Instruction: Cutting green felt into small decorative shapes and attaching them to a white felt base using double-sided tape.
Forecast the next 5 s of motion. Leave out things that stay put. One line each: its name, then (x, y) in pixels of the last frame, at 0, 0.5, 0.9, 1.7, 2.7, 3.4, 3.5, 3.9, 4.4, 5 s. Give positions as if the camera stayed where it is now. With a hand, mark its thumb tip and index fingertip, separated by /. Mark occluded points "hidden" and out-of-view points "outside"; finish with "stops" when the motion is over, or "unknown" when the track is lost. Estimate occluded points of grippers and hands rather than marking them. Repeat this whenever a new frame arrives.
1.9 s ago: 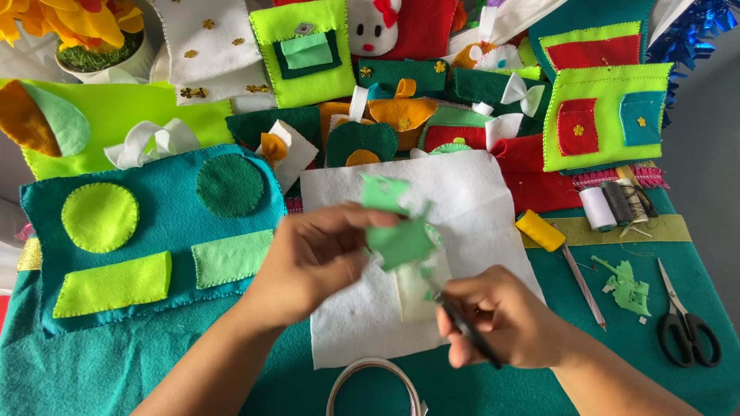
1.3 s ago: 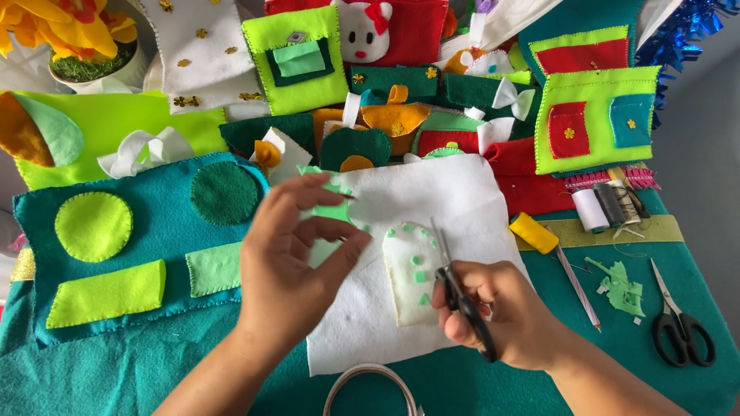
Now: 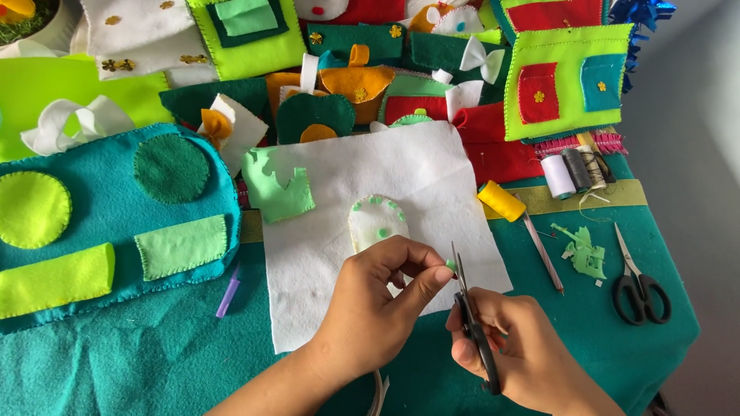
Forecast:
black-handled scissors: (471, 320) (483, 322) (495, 312) (497, 299) (489, 304) stops
tiny green felt cutout: (451, 265) (465, 273) (479, 261) (485, 250) (478, 253) (482, 258) (481, 257) stops
left hand: (448, 269)/(442, 273) (463, 275)/(459, 279) (476, 260)/(474, 265) (476, 248)/(478, 253) (469, 254)/(470, 256) (474, 260)/(476, 264) (474, 260)/(475, 264) (468, 248)/(469, 253) stops
right hand: (445, 337)/(452, 338) (452, 342)/(462, 345) (471, 331)/(502, 349) (474, 319)/(504, 342) (471, 323)/(501, 343) (475, 323)/(490, 346) (473, 323)/(500, 345) (470, 319)/(495, 341) stops

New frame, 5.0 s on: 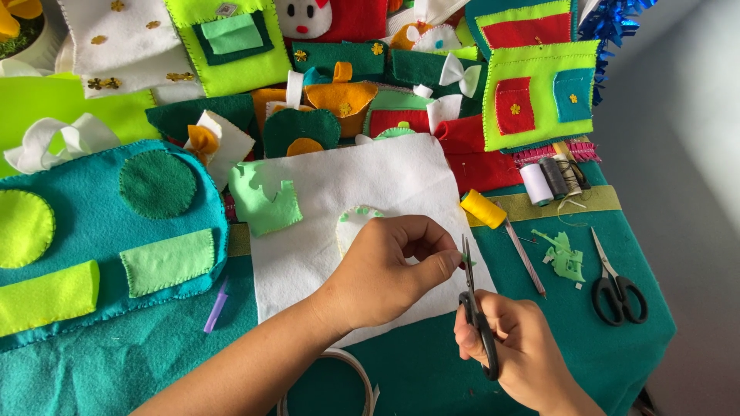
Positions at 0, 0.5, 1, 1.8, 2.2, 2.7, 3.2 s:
tiny green felt cutout: (465, 258) (464, 257) (462, 257) (418, 247) (400, 247) hidden hidden
left hand: (457, 258)/(458, 260) (460, 263)/(460, 263) (460, 263)/(459, 258) (412, 254)/(412, 253) (395, 255)/(393, 254) (318, 248)/(306, 208) (317, 250)/(308, 217)
right hand: (456, 328)/(481, 345) (456, 327)/(483, 345) (464, 327)/(469, 320) (493, 280)/(487, 260) (408, 254)/(407, 250) (360, 221)/(354, 226) (353, 231)/(354, 237)

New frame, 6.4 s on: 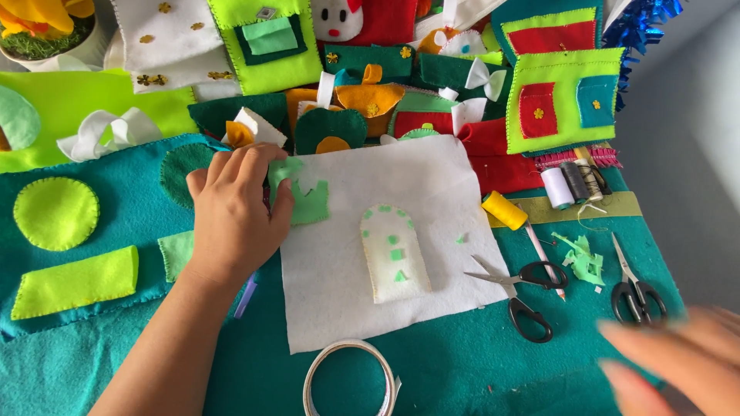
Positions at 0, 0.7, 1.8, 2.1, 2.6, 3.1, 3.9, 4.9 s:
light green felt sheet: (301, 194) (289, 187) (460, 287) (458, 292) (465, 296) (463, 295) (464, 298) (499, 273)
black-handled scissors: (518, 289) (524, 294) (552, 351) (540, 346) (543, 335) (536, 334) (531, 345) (528, 346)
left hand: (286, 182)/(281, 157) (284, 192)/(287, 151) (485, 293)/(458, 245) (476, 284)/(459, 255) (488, 303)/(474, 258) (486, 297)/(470, 251) (492, 309)/(477, 251) (492, 299)/(501, 287)
right hand: (608, 377)/(596, 314) (534, 327)/(543, 290) (510, 367)/(512, 371) (492, 361)/(527, 366) (495, 359)/(517, 365) (489, 360)/(524, 365) (487, 371)/(505, 374) (513, 332)/(492, 348)

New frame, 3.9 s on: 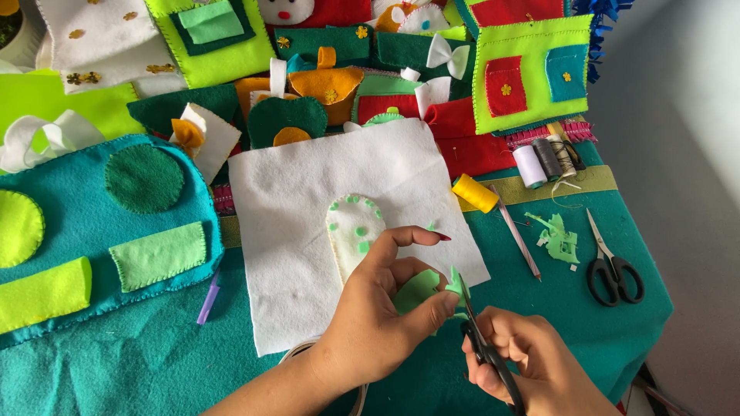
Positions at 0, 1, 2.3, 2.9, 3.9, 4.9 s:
light green felt sheet: (428, 291) (462, 262) (439, 252) (429, 245) (443, 257) (460, 250)
black-handled scissors: (482, 343) (487, 341) (465, 351) (485, 352) (482, 343) (475, 348)
left hand: (456, 300)/(440, 241) (455, 290)/(466, 277) (444, 284)/(419, 271) (440, 280)/(418, 268) (448, 291)/(425, 272) (463, 308)/(456, 317)
right hand: (462, 360)/(482, 361) (490, 317)/(469, 335) (456, 385)/(451, 365) (492, 370)/(463, 382) (482, 369)/(470, 366) (464, 365)/(457, 378)

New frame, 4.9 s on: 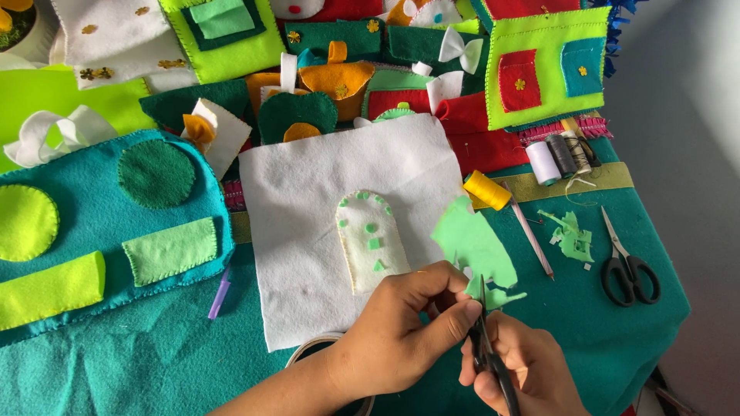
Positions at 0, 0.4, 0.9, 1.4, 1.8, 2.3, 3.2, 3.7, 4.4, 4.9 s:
light green felt sheet: (474, 247) (468, 248) (467, 252) (474, 260) (478, 257) (488, 287) (488, 281) (487, 279) (486, 281) (481, 278)
left hand: (476, 306)/(469, 315) (474, 306)/(461, 315) (468, 302)/(461, 309) (463, 291)/(457, 297) (470, 298)/(464, 297) (466, 312)/(462, 311) (469, 303)/(469, 302) (460, 290)/(463, 293) (470, 297)/(467, 298) (458, 285)/(454, 291)
right hand: (476, 364)/(468, 376) (469, 374)/(475, 364) (487, 380)/(491, 371) (477, 379)/(479, 366) (467, 373)/(475, 360) (476, 380)/(493, 369) (475, 372)/(484, 362) (472, 369)/(483, 355) (470, 367)/(476, 353) (470, 360)/(483, 354)

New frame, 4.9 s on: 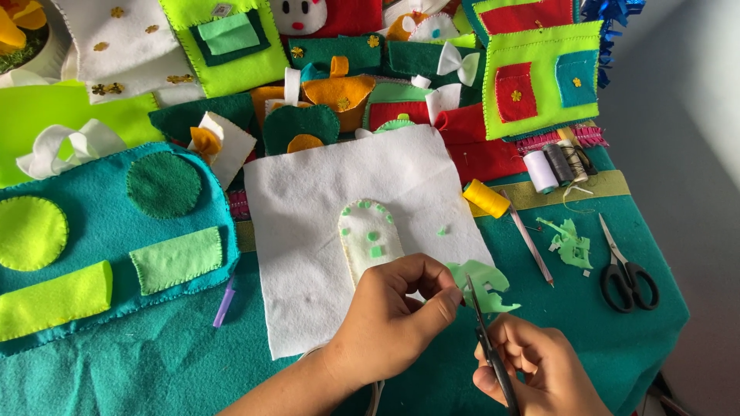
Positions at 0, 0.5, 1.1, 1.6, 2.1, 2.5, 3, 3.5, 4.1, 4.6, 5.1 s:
light green felt sheet: (481, 285) (481, 287) (479, 286) (476, 284) (467, 304) stops
black-handled scissors: (488, 343) (485, 342) (486, 345) (487, 346) (522, 314) (560, 288) (495, 298) stops
tiny green felt cutout: hidden hidden hidden (464, 295) (448, 276) (374, 243) (340, 216) (341, 211) (340, 232) stops
left hand: (458, 292)/(454, 298) (464, 294)/(461, 297) (463, 299)/(461, 299) (458, 293)/(458, 298) (444, 275)/(441, 278) (367, 250)/(369, 250) (338, 224)/(337, 228) (343, 219)/(342, 223) (305, 219)/(311, 208) (299, 217)/(305, 198) (300, 216)/(306, 198)
right hand: (471, 367)/(484, 361) (469, 367)/(483, 364) (471, 369)/(483, 364) (474, 369)/(487, 364) (502, 343)/(512, 331) (574, 320)/(598, 302) (437, 238)/(430, 228) (355, 214)/(345, 214) (340, 218)/(344, 219) stops

